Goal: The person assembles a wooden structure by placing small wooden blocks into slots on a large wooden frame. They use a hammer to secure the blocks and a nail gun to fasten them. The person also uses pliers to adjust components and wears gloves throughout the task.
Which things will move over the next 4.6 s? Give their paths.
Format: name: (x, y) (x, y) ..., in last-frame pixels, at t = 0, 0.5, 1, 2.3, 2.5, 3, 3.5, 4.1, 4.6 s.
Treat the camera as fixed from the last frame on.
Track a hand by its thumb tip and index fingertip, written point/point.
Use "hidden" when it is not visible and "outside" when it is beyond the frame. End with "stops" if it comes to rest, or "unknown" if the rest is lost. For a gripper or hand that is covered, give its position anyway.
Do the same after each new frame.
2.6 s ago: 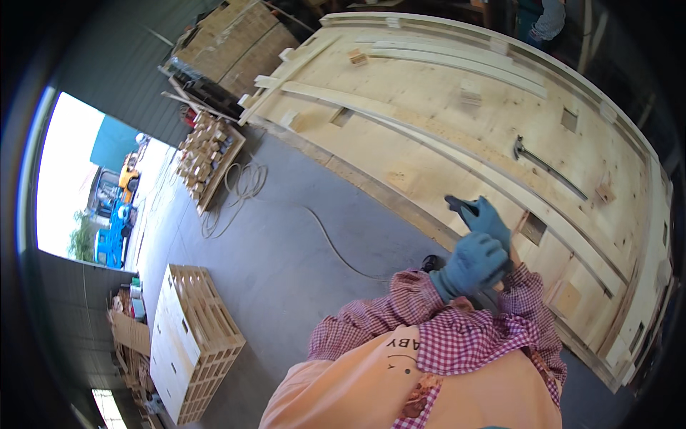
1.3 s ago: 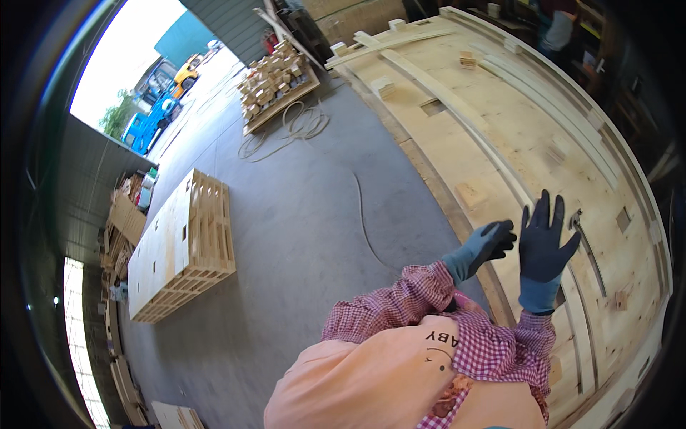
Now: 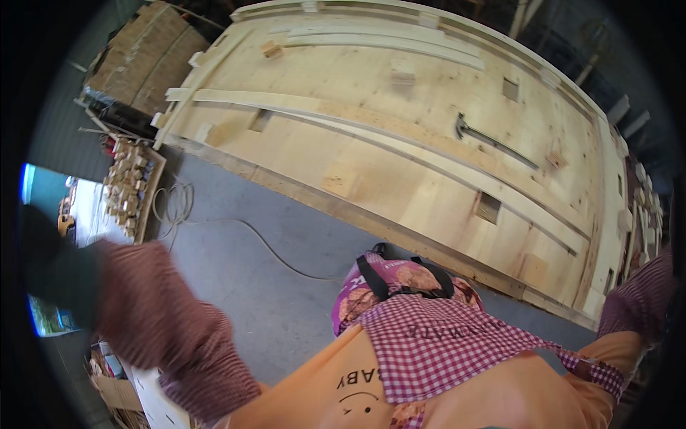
long knotty wooden plank: (402, 128) (402, 128) (402, 128) (402, 128) (402, 128) (402, 128) (465, 165) (410, 170) (361, 185)
left hand: (194, 145)/(183, 133) (193, 146)/(182, 134) (199, 150)/(187, 136) (180, 99)/(119, 82) (294, 166)/(256, 134) (381, 214)/(367, 184) (401, 246)/(382, 228) (388, 214)/(367, 204) (351, 197)/(365, 200)
right hand: (597, 219)/(599, 173) (499, 185)/(498, 173) (508, 178)/(507, 167) unknown

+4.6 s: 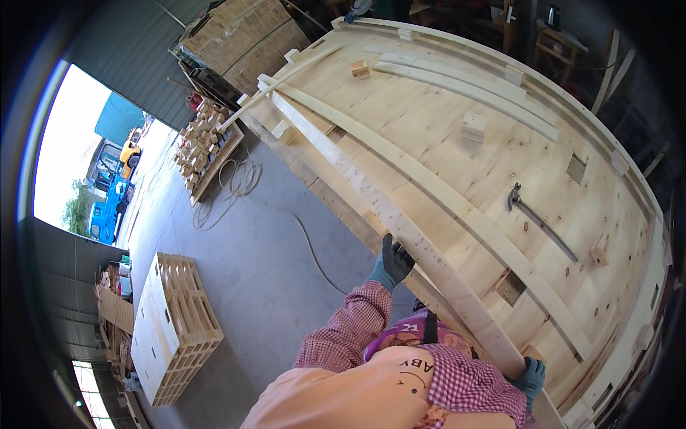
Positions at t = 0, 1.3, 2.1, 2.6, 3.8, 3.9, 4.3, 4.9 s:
long knotty wooden plank: (402, 227) (398, 211) (396, 220) (471, 280) (464, 287) (427, 267) (400, 237) (400, 237)
long pale wooden plank: (431, 184) (431, 184) (431, 184) (431, 184) (431, 184) (431, 184) (445, 199) (436, 196)
left hand: (390, 235)/(403, 241) (418, 237)/(419, 241) (429, 255)/(434, 257) (412, 260)/(415, 264) (400, 259)/(405, 262) (390, 272)/(393, 272) (348, 333)/(351, 331) (377, 323)/(374, 322)
right hand: (508, 374)/(527, 361) (519, 372)/(538, 351) (533, 371)/(551, 343) (524, 358)/(543, 338) (523, 335)/(541, 319) (534, 321)/(553, 304) (538, 311)/(553, 288) (540, 310)/(549, 303)

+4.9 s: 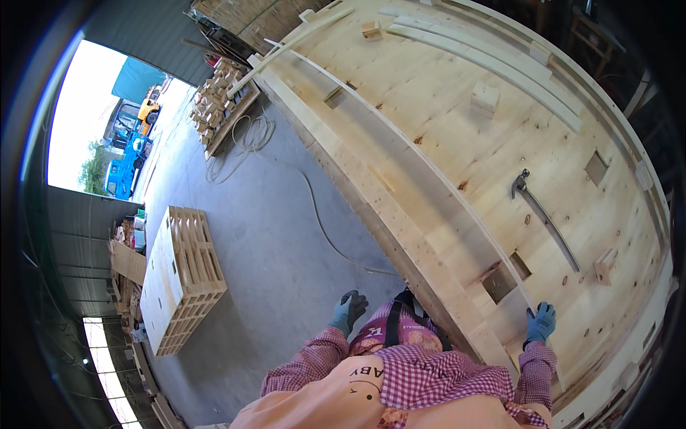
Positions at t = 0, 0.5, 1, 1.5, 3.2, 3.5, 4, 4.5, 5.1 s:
long knotty wooden plank: (386, 209) (386, 209) (386, 209) (386, 209) (386, 209) (454, 298) (471, 312) (467, 319) (439, 296)
long pale wooden plank: (434, 169) (430, 184) (450, 163) (521, 224) stops
left hand: (356, 293)/(356, 292) (363, 294)/(362, 292) (357, 287)/(357, 286) (355, 272)/(354, 268) (457, 256)/(468, 239) (455, 305)/(473, 294) (471, 363)/(506, 346) (472, 362)/(500, 344) (544, 416)/(564, 399)
right hand: (529, 314)/(540, 309) (520, 322)/(529, 317) (559, 311)/(560, 311) (562, 305)/(581, 294) (511, 338)/(526, 335) (488, 361)/(503, 358) outside outside unknown

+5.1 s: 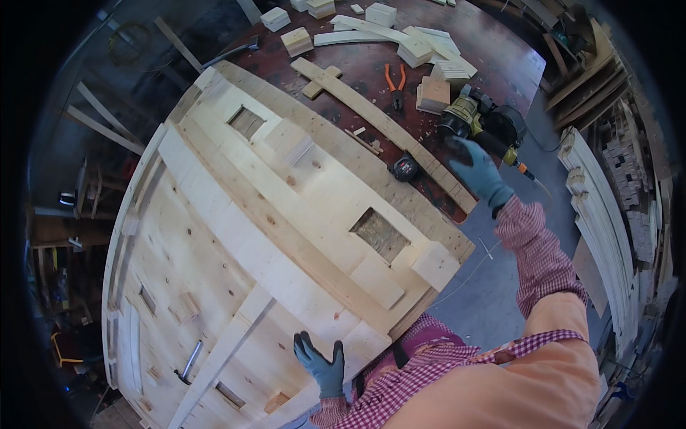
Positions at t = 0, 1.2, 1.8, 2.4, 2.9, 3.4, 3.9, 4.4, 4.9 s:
square wooden block: (450, 73) (450, 73) (450, 73) (435, 54) (225, 269) (220, 240) (221, 242) (226, 242) (228, 243)
left hand: (333, 346)/(299, 338) (304, 275)/(273, 279) (305, 283)/(278, 285) (319, 271)/(284, 275) (220, 280)/(211, 267) (223, 249)/(205, 246) (237, 259)/(205, 240) (241, 257)/(214, 239) (244, 257)/(219, 238)
right hand: (450, 162)/(453, 141) (485, 168)/(486, 144) (475, 95)/(470, 64) (447, 62)/(442, 57) (234, 263)/(237, 243) (251, 230)/(250, 199) stops

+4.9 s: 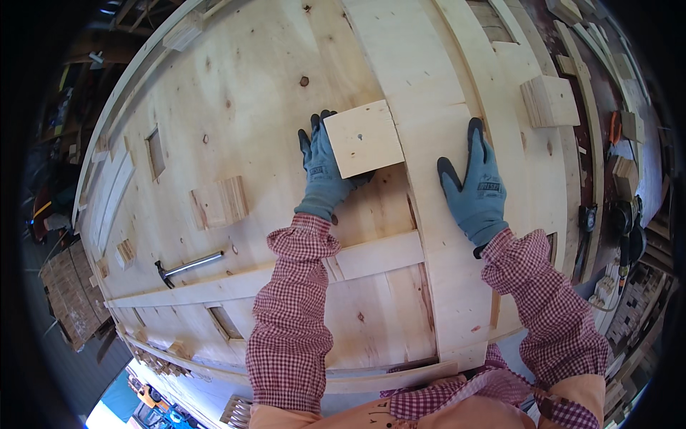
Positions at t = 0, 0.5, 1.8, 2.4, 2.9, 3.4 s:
left hand: (369, 170)/(342, 120) (372, 165)/(341, 115) (235, 213)/(201, 179) (338, 362)/(295, 357) (406, 394)/(386, 392) (396, 406)/(374, 405)
right hand: (445, 163)/(480, 123) (448, 159)/(481, 120) (456, 153)/(480, 118) (465, 146)/(483, 106) (558, 328)/(555, 313) (510, 370)/(513, 357)

